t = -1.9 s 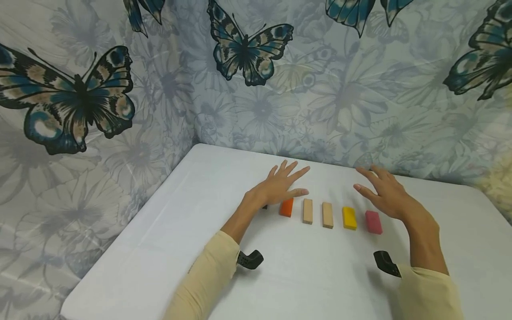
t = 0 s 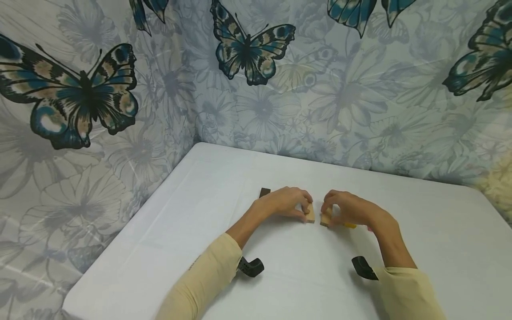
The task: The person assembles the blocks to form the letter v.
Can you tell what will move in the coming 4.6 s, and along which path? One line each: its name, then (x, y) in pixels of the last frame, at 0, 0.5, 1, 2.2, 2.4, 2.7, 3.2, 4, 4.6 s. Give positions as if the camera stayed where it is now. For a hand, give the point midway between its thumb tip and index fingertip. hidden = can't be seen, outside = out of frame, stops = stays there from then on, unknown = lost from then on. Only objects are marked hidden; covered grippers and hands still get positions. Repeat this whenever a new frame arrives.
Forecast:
yellow block: (350, 225) (350, 225) (350, 225) (350, 225) (350, 225) (350, 225) (350, 225) (356, 216) (353, 215)
right hand: (331, 223) (328, 223) (329, 223) (331, 217) (338, 212) (342, 209) (356, 214) (361, 221) (357, 223)

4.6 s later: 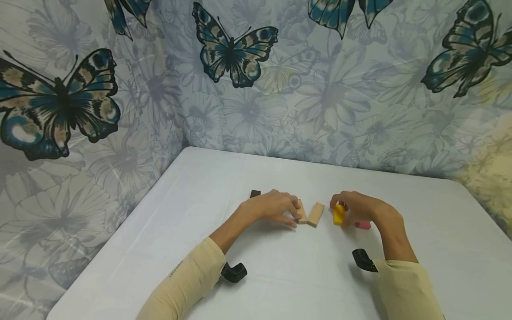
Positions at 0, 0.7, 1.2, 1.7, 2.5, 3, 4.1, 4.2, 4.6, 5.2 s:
yellow block: (338, 213) (339, 205) (332, 194) (324, 197) stops
right hand: (345, 221) (343, 209) (337, 197) (330, 199) (330, 203) (330, 202) (334, 197) (337, 197) (351, 204) (367, 224)

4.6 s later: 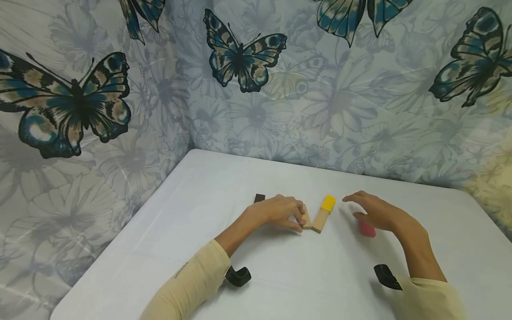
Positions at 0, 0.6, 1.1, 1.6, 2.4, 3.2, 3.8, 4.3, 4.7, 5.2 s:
pink block: (366, 228) (367, 226) (367, 227) (364, 224) (342, 189) (336, 191) stops
right hand: (357, 210) (373, 231) (371, 233) (368, 229) (347, 192) (345, 193) (342, 195) (343, 196) (346, 200) (343, 204)

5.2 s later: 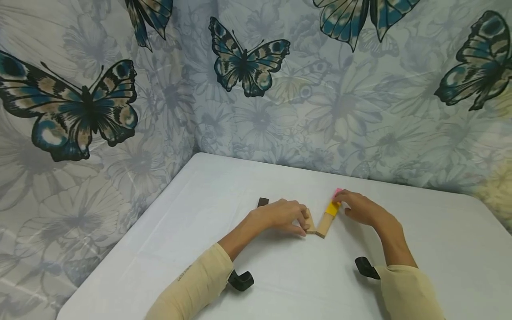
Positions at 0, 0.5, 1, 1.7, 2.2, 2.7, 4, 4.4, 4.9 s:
orange block: hidden hidden (289, 216) (287, 215) (286, 214) (288, 212) (302, 199) stops
left hand: (312, 235) (312, 236) (308, 225) (292, 220) (291, 220) (293, 217) (311, 203) (311, 205) (315, 206)

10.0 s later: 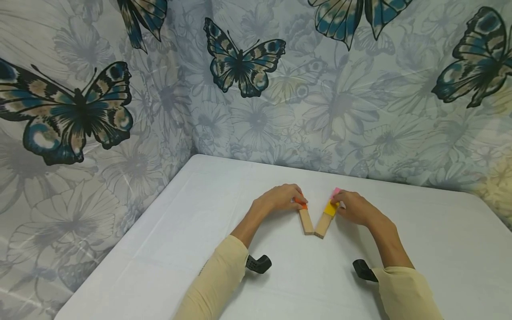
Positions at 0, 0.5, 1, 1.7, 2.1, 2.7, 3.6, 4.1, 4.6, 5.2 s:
dark brown block: hidden hidden (259, 212) (260, 209) (263, 209) (278, 197) (298, 188) stops
left hand: (312, 207) (311, 203) (294, 200) (271, 216) (275, 215) (290, 203) (310, 190) stops

